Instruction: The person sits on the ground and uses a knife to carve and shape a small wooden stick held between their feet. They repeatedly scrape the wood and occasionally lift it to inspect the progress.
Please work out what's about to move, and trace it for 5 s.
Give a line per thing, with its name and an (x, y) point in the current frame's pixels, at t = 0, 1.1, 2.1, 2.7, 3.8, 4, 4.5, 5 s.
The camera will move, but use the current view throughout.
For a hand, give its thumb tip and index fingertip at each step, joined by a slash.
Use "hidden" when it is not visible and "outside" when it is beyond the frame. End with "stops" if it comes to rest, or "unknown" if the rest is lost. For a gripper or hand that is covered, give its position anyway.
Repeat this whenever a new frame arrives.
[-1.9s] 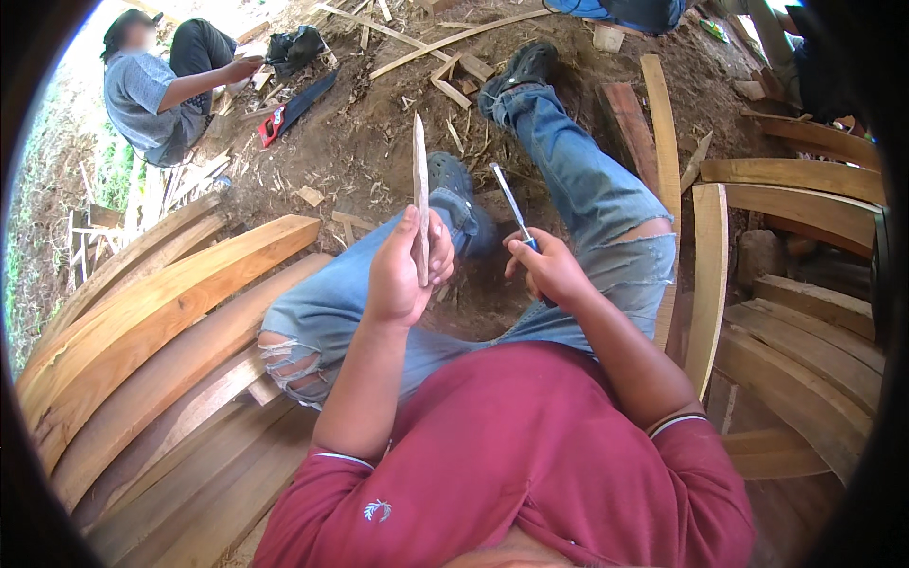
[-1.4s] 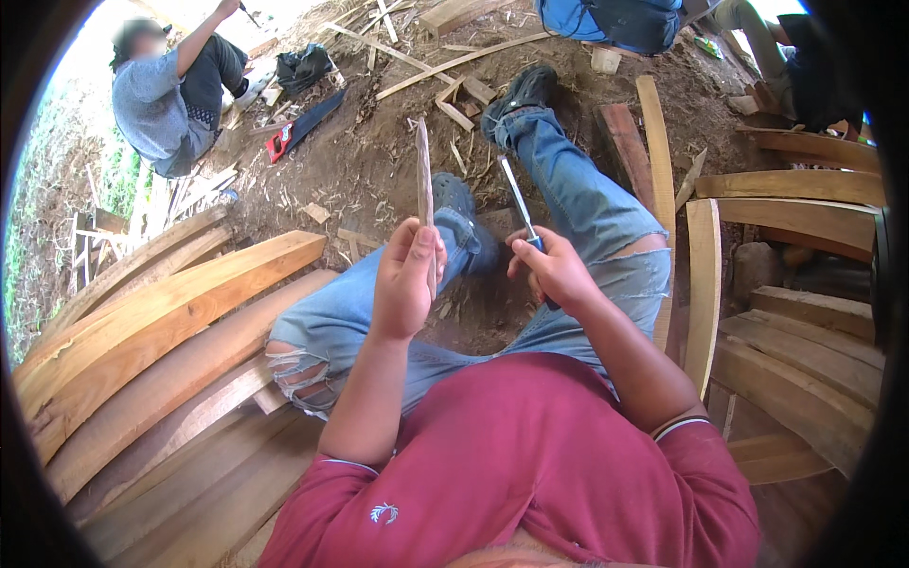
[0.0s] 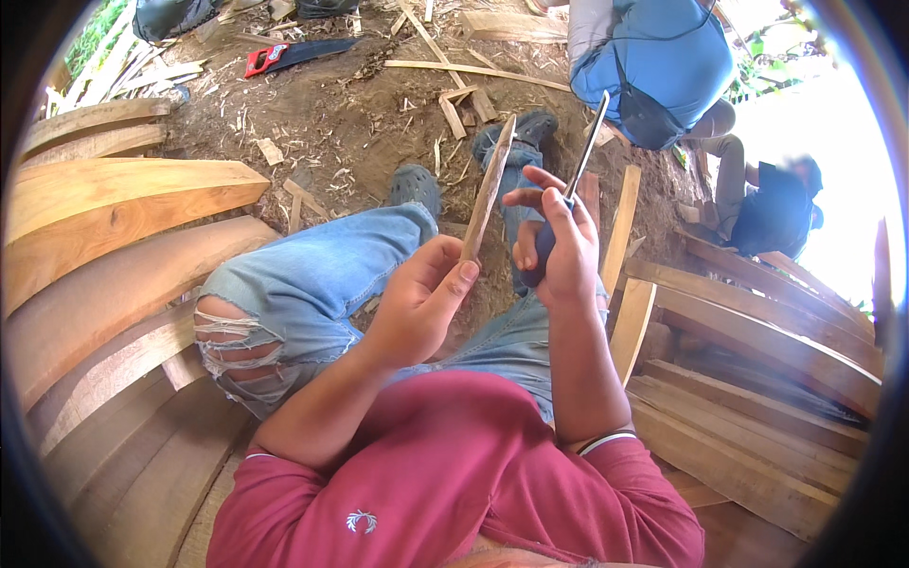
small pointed wooden stick: (486, 196) (516, 219) (452, 254) stops
blue-handled chisel-like carving knife: (568, 197) (560, 197) (461, 301) (460, 302) (459, 300) (459, 290) (457, 300) (457, 291)
left hand: (473, 266)/(477, 271) (480, 281)/(493, 284) (449, 258)/(450, 273) (442, 260)/(450, 274) (439, 256)/(451, 277) stops
right hand: (554, 190)/(531, 175) (530, 211)/(517, 186) (468, 290)/(456, 304) (465, 294)/(451, 306) (464, 288)/(451, 306) stops

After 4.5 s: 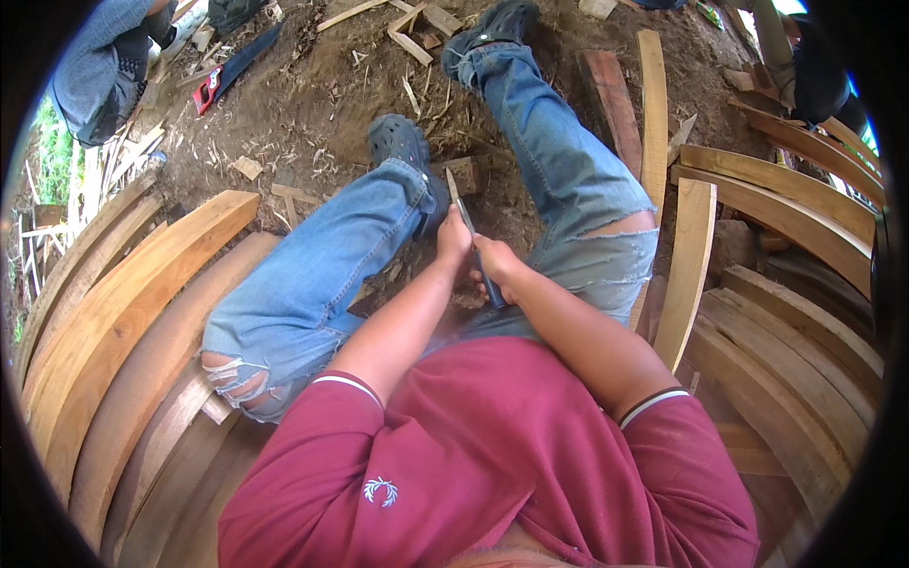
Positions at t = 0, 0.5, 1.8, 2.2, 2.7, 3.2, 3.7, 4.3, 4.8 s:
blue-handled chisel-like carving knife: (476, 247) (476, 236) (476, 242) (474, 237) (474, 233) (474, 239) (475, 234) (472, 224) (473, 234)
right hand: (475, 235)/(469, 257) (476, 227)/(470, 252) (476, 232)/(472, 259) (477, 228)/(471, 254) (476, 225)/(472, 251) (476, 227)/(473, 252) (477, 224)/(474, 251) (473, 216)/(469, 241) (475, 225)/(468, 253)

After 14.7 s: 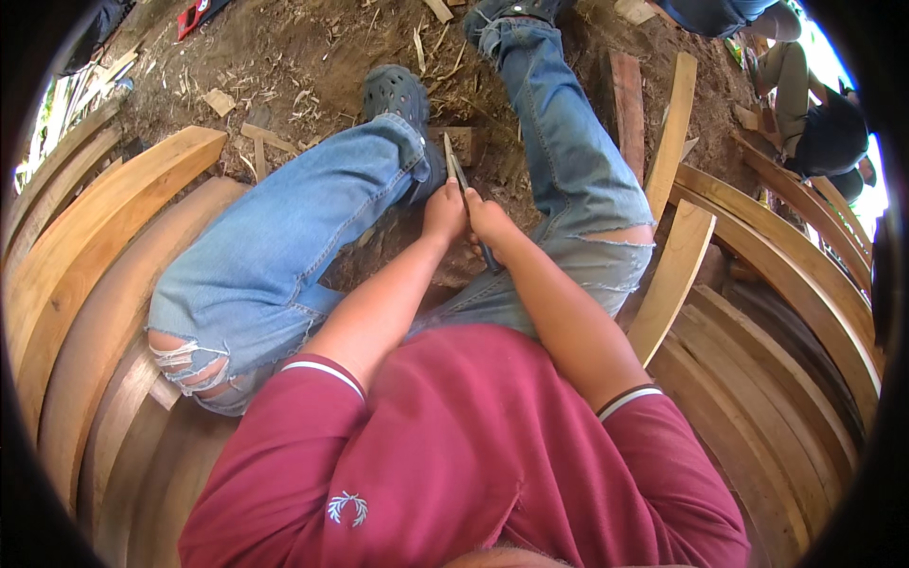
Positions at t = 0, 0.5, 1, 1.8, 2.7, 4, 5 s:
blue-handled chisel-like carving knife: (469, 200) (467, 186) (467, 202) (465, 191) (465, 192) (466, 194) (464, 181)

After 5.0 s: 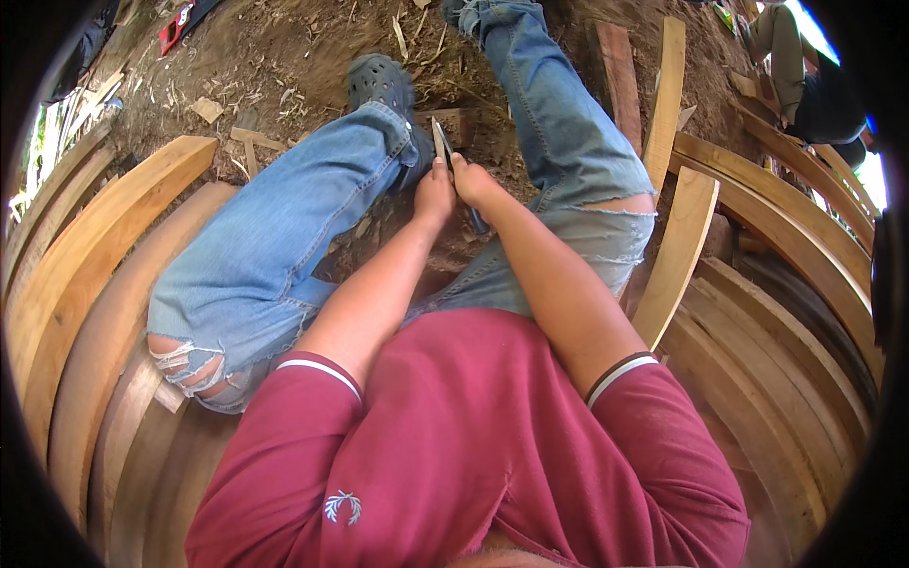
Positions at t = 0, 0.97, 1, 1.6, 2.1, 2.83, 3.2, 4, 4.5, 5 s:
small pointed wooden stick: (439, 148) (440, 148) (439, 148) (438, 149) (441, 149) (434, 144) (435, 142) (406, 92) (369, 100) (373, 99)
blue-handled chisel-like carving knife: (456, 165) (457, 166) (454, 163) (457, 162) (459, 162) (449, 165) (449, 162) (468, 140) (476, 153) (471, 160)
left hand: (437, 156)/(454, 181) (437, 157)/(452, 178) (438, 156)/(454, 178) (437, 159)/(457, 181) (441, 159)/(457, 182) (431, 154)/(441, 169) (437, 153)/(440, 167) (404, 100)/(416, 132) (366, 99)/(384, 119) (370, 98)/(388, 118)
right hand: (456, 155)/(453, 185) (453, 153)/(453, 184) (451, 150)/(454, 177) (455, 154)/(455, 182) (457, 151)/(459, 183) (442, 159)/(452, 174) (444, 167)/(455, 176) (465, 167)/(469, 161) (476, 173)/(480, 162) (467, 175)/(475, 161)

